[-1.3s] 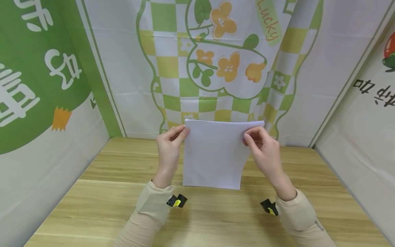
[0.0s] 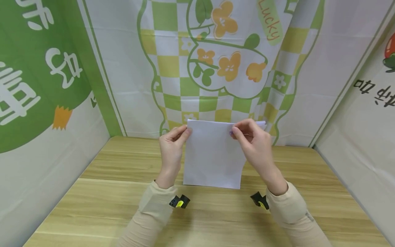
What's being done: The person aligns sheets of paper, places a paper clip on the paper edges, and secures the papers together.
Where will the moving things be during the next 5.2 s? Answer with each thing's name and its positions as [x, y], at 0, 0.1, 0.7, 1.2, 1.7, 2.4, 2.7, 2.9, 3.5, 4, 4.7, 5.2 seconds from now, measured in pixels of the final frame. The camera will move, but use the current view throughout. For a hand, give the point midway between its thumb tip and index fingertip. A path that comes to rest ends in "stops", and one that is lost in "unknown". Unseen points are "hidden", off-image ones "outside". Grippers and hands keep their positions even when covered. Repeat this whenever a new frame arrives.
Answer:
blue paper clip: [232, 134] [230, 133] [222, 130] [218, 127] [214, 123] [210, 117] [209, 117] [208, 117] [207, 118] stops
right hand: [227, 128] [226, 128] [219, 125] [213, 124] [209, 119] [204, 115] [204, 114] [203, 113] [201, 114] stops

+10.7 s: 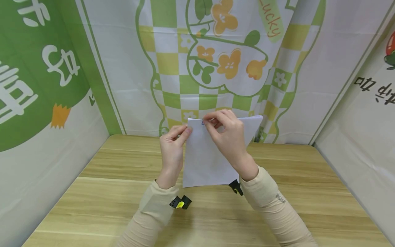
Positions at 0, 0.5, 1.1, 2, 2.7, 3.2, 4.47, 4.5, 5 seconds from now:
blue paper clip: [203, 122] [203, 123] [203, 123] [204, 123] [201, 122] [200, 121] [198, 120] [197, 120] [195, 118]
right hand: [200, 119] [200, 120] [200, 120] [199, 121] [208, 121] [222, 121] [246, 118] [246, 118] [241, 128]

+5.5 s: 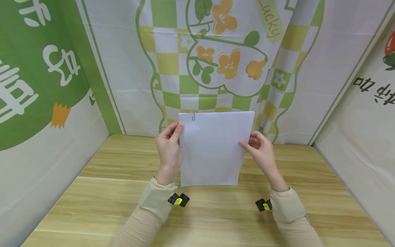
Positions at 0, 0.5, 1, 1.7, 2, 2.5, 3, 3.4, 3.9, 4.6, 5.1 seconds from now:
stack of white paper sheets: [213, 150] [213, 149] [213, 148] [217, 151] [218, 154] [219, 157] [219, 160] [219, 161] [219, 164] [217, 167] [217, 169]
blue paper clip: [193, 117] [194, 116] [194, 115] [197, 112] [199, 113] [201, 114] [203, 118] [204, 120] [204, 124] [204, 130] [204, 134]
left hand: [177, 123] [180, 125] [181, 126] [182, 122] [184, 122] [188, 124] [190, 126] [191, 128] [191, 131] [192, 135] [191, 139]
right hand: [236, 139] [236, 140] [236, 141] [238, 141] [239, 140] [239, 142] [239, 144] [239, 145] [238, 147] [236, 152] [234, 154]

